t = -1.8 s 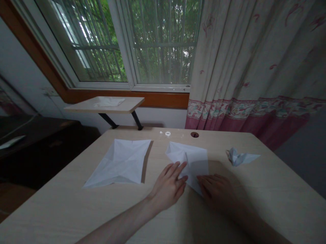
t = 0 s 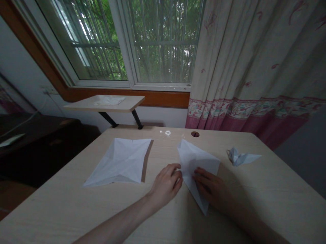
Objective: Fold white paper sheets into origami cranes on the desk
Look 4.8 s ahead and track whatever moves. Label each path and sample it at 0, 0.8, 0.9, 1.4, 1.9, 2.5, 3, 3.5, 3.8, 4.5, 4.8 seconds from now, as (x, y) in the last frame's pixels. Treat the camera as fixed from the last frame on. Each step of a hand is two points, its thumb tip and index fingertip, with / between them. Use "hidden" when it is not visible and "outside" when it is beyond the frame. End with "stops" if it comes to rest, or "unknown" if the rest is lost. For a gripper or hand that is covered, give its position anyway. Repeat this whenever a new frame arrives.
white origami paper sheet: (198, 171) (197, 173) (197, 173) (197, 174) (197, 174) (197, 174) (197, 173) (197, 174) (197, 173) (193, 172) (191, 172)
left hand: (180, 179)/(183, 178) (179, 178)/(179, 177) (179, 178)/(179, 176) (181, 184)/(180, 173) (186, 199)/(181, 167) (190, 211)/(181, 167) (193, 221)/(183, 166) (195, 215)/(182, 164) (182, 183)/(183, 163) (180, 180)/(187, 170) (181, 180)/(182, 182)

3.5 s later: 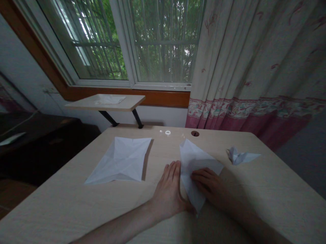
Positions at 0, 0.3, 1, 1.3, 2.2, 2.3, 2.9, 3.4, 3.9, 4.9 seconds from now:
white origami paper sheet: (197, 172) (196, 172) (193, 171) (191, 170) (187, 168) (187, 168) (187, 168) (188, 168) (187, 168) (184, 179)
left hand: (194, 212)/(182, 162) (182, 181)/(183, 162) (180, 178)/(187, 169) (181, 178)/(182, 180) (193, 201)/(182, 164) (193, 201)/(183, 165) (190, 205)/(188, 169) (190, 191)/(182, 163) (186, 181)/(178, 161) (168, 163)/(171, 152)
right hand: (197, 182)/(190, 179) (196, 182)/(189, 179) (197, 184)/(188, 176) (196, 184)/(188, 177) (201, 171)/(209, 157) (202, 170)/(210, 157) (208, 167)/(212, 154) (209, 165)/(215, 151) (212, 167)/(211, 156) (212, 193)/(199, 176)

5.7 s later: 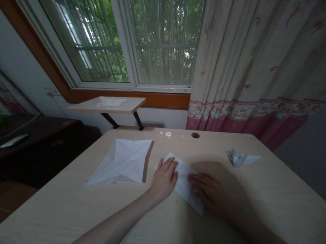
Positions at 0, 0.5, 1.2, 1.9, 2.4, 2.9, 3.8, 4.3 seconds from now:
white origami paper sheet: (183, 181) (187, 178) (189, 182) stops
left hand: (175, 172)/(179, 165) (183, 180)/(182, 171) (186, 187)/(187, 180) (187, 188)/(190, 171) (187, 188)/(188, 169) (188, 190)/(187, 169) (190, 196)/(188, 172) (190, 202)/(190, 181)
right hand: (195, 190)/(188, 181) (198, 184)/(191, 177) (200, 184)/(193, 178) (195, 187)/(188, 171) (194, 188)/(191, 169) (195, 191)/(194, 168) (198, 193)/(197, 168) (197, 196)/(193, 170)

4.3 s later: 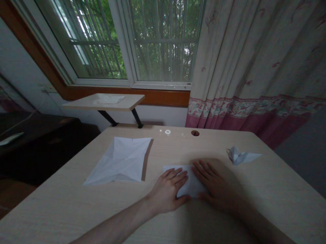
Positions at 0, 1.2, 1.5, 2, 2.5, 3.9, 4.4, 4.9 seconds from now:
white origami paper sheet: (190, 180) (190, 179) (190, 178) (189, 175) (188, 169) (188, 169) (187, 173) (188, 178)
left hand: (190, 200)/(189, 179) (182, 182)/(188, 176) (180, 180)/(188, 178) (179, 176)/(183, 161) (175, 173)/(181, 159) (188, 194)/(182, 163) (190, 192)/(184, 167) (180, 172)/(184, 168)
right hand: (197, 194)/(193, 168) (210, 179)/(202, 169) (214, 168)/(216, 159) (215, 164)/(215, 157) (211, 164)/(208, 153) (217, 175)/(214, 154) (218, 193)/(207, 161) (217, 190)/(201, 167)

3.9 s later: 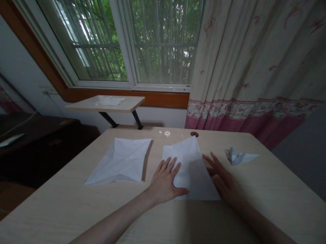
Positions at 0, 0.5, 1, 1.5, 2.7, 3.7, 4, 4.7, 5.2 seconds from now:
white origami paper sheet: (187, 169) (186, 173) (188, 178) (183, 182) (184, 183) (188, 180) stops
left hand: (187, 194)/(181, 164) (189, 192)/(183, 168) (179, 173)/(183, 168) (167, 162)/(167, 154) (181, 176)/(179, 166) (184, 182)/(187, 172) (183, 183)/(188, 168) (184, 199)/(186, 179) (185, 198)/(184, 190)
right hand: (215, 175)/(213, 154) (217, 192)/(205, 162) (215, 189)/(200, 167) (205, 197)/(190, 171) (204, 191)/(185, 184) (197, 186)/(188, 172) (196, 189)/(190, 170) (196, 196)/(189, 175) (196, 193)/(191, 186)

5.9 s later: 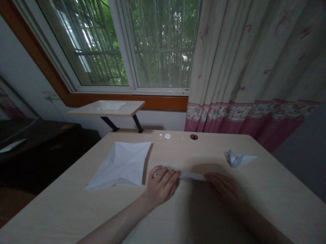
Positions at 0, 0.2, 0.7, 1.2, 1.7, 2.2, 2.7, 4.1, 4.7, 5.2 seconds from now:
left hand: (175, 179)/(182, 172) (173, 178)/(179, 170) (171, 177)/(174, 173) (170, 175)/(177, 177) (175, 180)/(180, 176) (177, 179)/(183, 168) (173, 184)/(180, 179) (179, 177)/(186, 168) (181, 180)/(187, 170) (182, 182)/(188, 179)
right hand: (212, 182)/(201, 177) (212, 178)/(207, 174) (213, 173)/(210, 169) (216, 171)/(212, 166) (211, 177)/(209, 169) (211, 178)/(211, 167) (211, 182)/(210, 168) (205, 179)/(199, 166) (198, 194)/(195, 170) (200, 194)/(191, 176)

